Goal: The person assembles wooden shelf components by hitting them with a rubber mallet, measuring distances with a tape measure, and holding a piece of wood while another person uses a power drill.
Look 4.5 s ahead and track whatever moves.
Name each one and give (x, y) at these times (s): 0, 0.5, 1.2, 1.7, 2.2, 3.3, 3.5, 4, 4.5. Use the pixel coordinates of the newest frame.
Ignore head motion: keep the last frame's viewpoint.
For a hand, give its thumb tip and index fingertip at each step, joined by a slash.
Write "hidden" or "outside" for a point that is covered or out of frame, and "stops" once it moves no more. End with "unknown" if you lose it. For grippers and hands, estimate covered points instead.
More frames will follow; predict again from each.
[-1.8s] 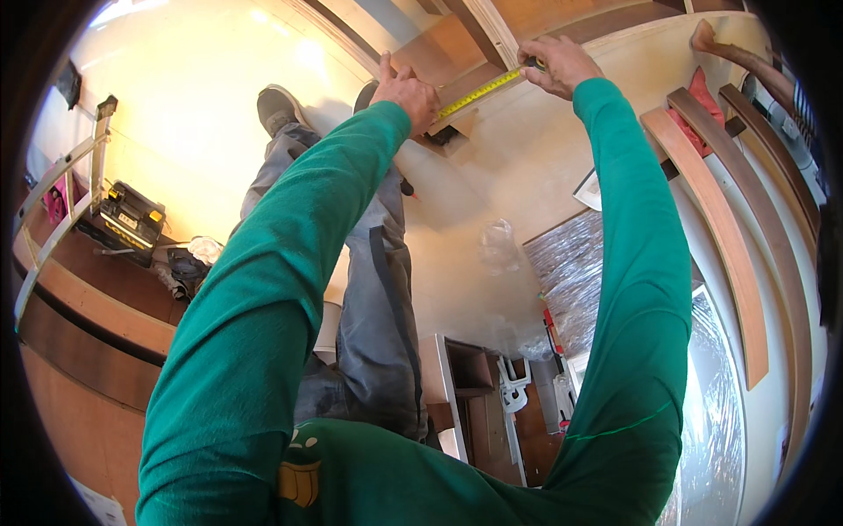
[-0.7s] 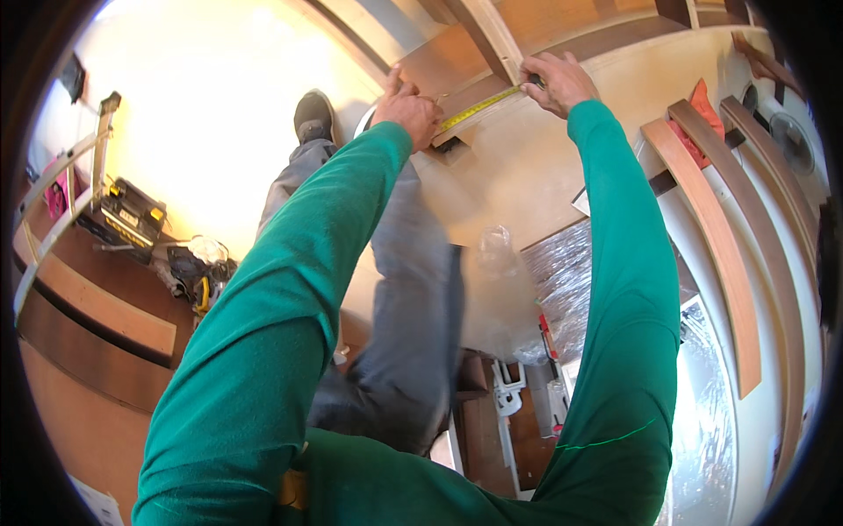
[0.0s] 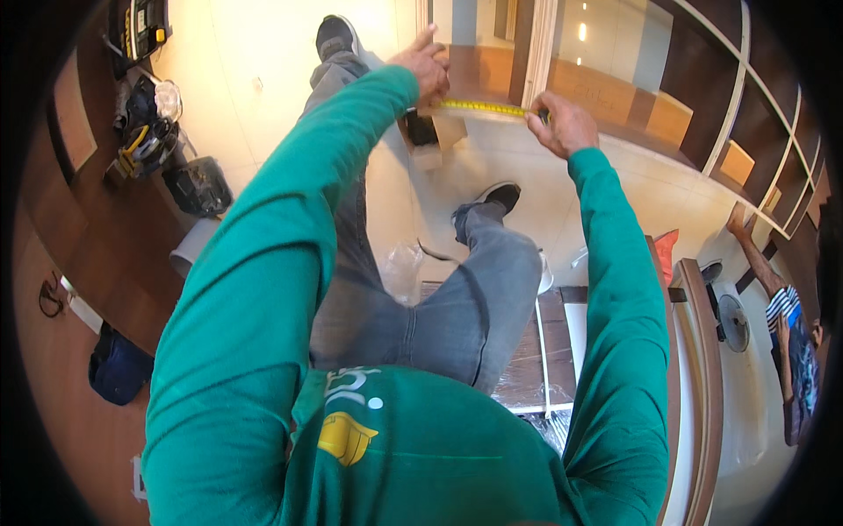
left hand: (429, 101)/(431, 100) (428, 97)/(432, 95) (426, 98)/(431, 100) (427, 94)/(432, 96) (419, 96)/(428, 96) (415, 90)/(427, 92) (417, 91)/(427, 94) (424, 98)/(426, 95) (430, 108)/(435, 97)

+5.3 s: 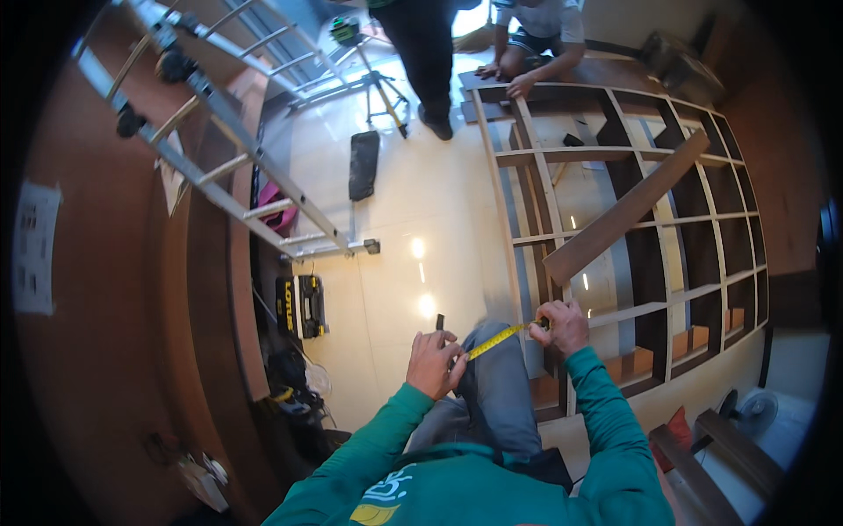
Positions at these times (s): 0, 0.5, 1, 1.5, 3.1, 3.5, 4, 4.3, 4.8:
yellow and black tape measure: (541, 323) (571, 198) (553, 97) (565, 60) (517, 93) stops
left hand: (463, 357)/(461, 354) (506, 204)/(503, 202) (485, 93)/(484, 92) (477, 83)/(473, 83) (493, 107)/(482, 115) (493, 106)/(483, 113) (494, 105)/(484, 111) (511, 108)/(504, 117) (506, 104)/(500, 112)
right hand: (534, 327)/(543, 318) (561, 209)/(571, 206) (546, 107)/(554, 105) (558, 60)/(566, 60) (513, 95)/(519, 95) stops

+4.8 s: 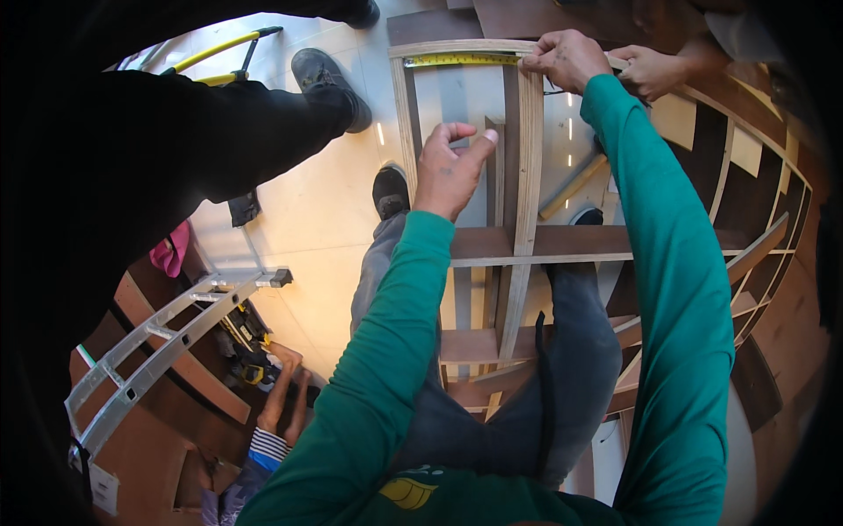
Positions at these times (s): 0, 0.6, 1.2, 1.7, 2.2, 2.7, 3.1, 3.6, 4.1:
yellow and black tape measure: (537, 60) (538, 59) (536, 59) (532, 62) (533, 63) (547, 72) (673, 364) (455, 488) (374, 500)
left hand: (493, 135)/(471, 134) (478, 140)/(460, 139) (480, 143)/(460, 142) (478, 145)/(457, 142) (472, 147)/(452, 143) (461, 166)/(437, 159) (328, 406)/(312, 393) (283, 455)/(278, 439) (302, 379)/(307, 375)
right hand: (522, 63)/(537, 59) (526, 62)/(546, 61) (524, 62)/(541, 61) (522, 66)/(539, 58) (524, 65)/(535, 62) (534, 74)/(550, 71) (670, 363)/(671, 358) (458, 488)/(454, 482) (379, 503)/(377, 494)

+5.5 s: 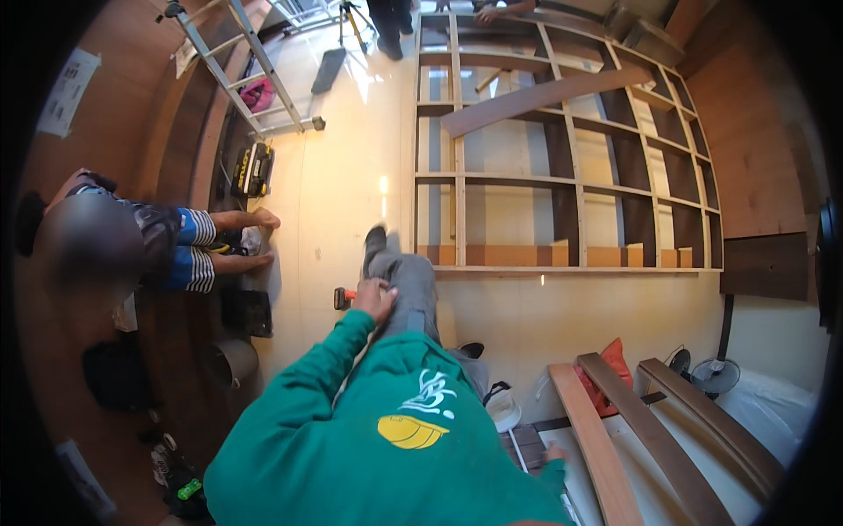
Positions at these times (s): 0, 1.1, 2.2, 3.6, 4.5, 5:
yellow and black tape measure: hidden (505, 384) (508, 395) (569, 308) (452, 232) (458, 135)
left hand: (394, 293)/(385, 285) (298, 370)/(294, 372) (320, 380)/(316, 382) (318, 330)/(309, 336) (264, 102)/(265, 106) (343, 73)/(343, 75)
right hand: (543, 440)/(548, 448) (499, 375)/(502, 381) (507, 382)/(508, 390) (571, 284)/(564, 301) (459, 210)/(453, 232) (473, 118)/(456, 132)

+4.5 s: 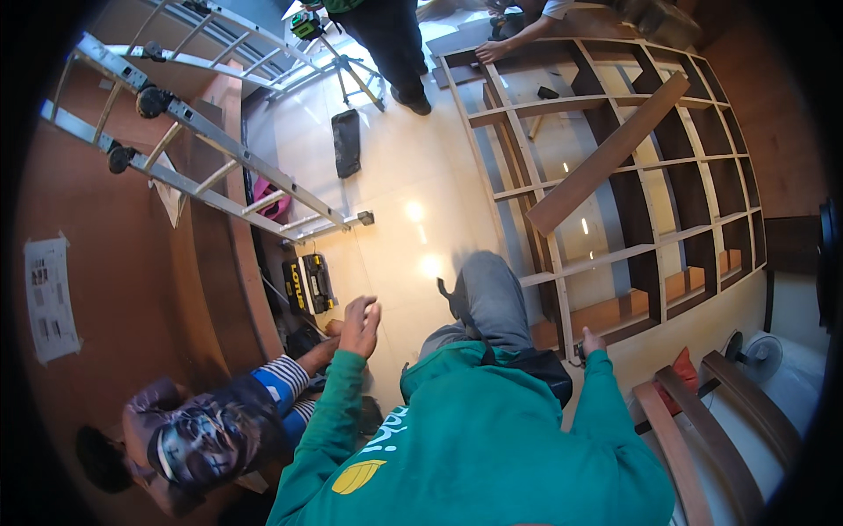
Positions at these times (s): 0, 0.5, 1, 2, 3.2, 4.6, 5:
yellow and black tape measure: (581, 348) (587, 267) (596, 81) (566, 26) (522, 33) stops
left hand: (375, 310)/(372, 302) (441, 214)/(440, 212) (458, 94)/(456, 95) (478, 42)/(477, 46) (493, 58)/(483, 53) stops
right hand: (586, 327)/(580, 344) (597, 243)/(581, 259) (605, 74)/(595, 77) (558, 29)/(571, 32) (515, 34)/(529, 35) stops

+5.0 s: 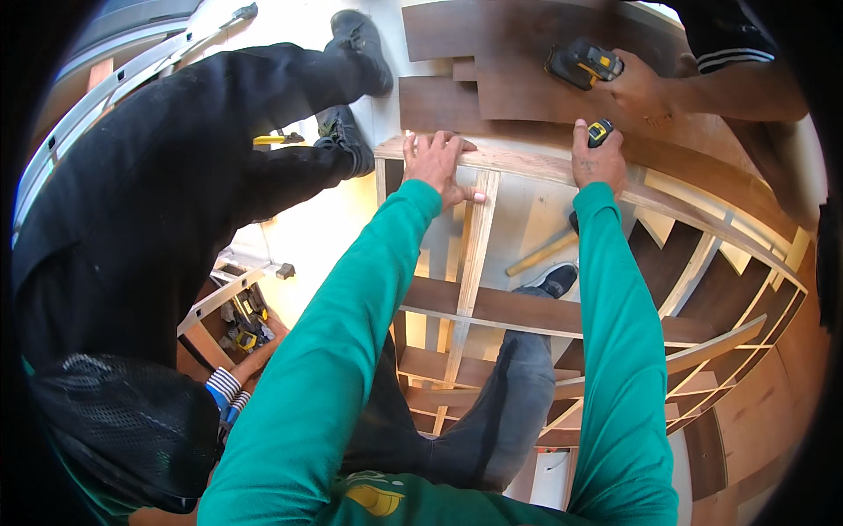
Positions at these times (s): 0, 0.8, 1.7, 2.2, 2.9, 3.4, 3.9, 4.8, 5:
yellow and black tape measure: (598, 133) (548, 212) (550, 225) stops
left hand: (485, 200)/(469, 147) (483, 200)/(465, 146) (484, 195)/(467, 142) (485, 196)/(468, 144) (479, 190)/(471, 144) (473, 194)/(466, 147) (483, 193)/(473, 146) (376, 203)/(378, 202) (353, 255)/(351, 246)
right hand: (581, 122)/(609, 135) (534, 212)/(560, 210) (518, 165)/(500, 155) (492, 169)/(492, 163) (501, 170)/(491, 175) (489, 164)/(489, 172) (509, 168)/(504, 173) (517, 172)/(520, 175) (520, 172)/(522, 178)

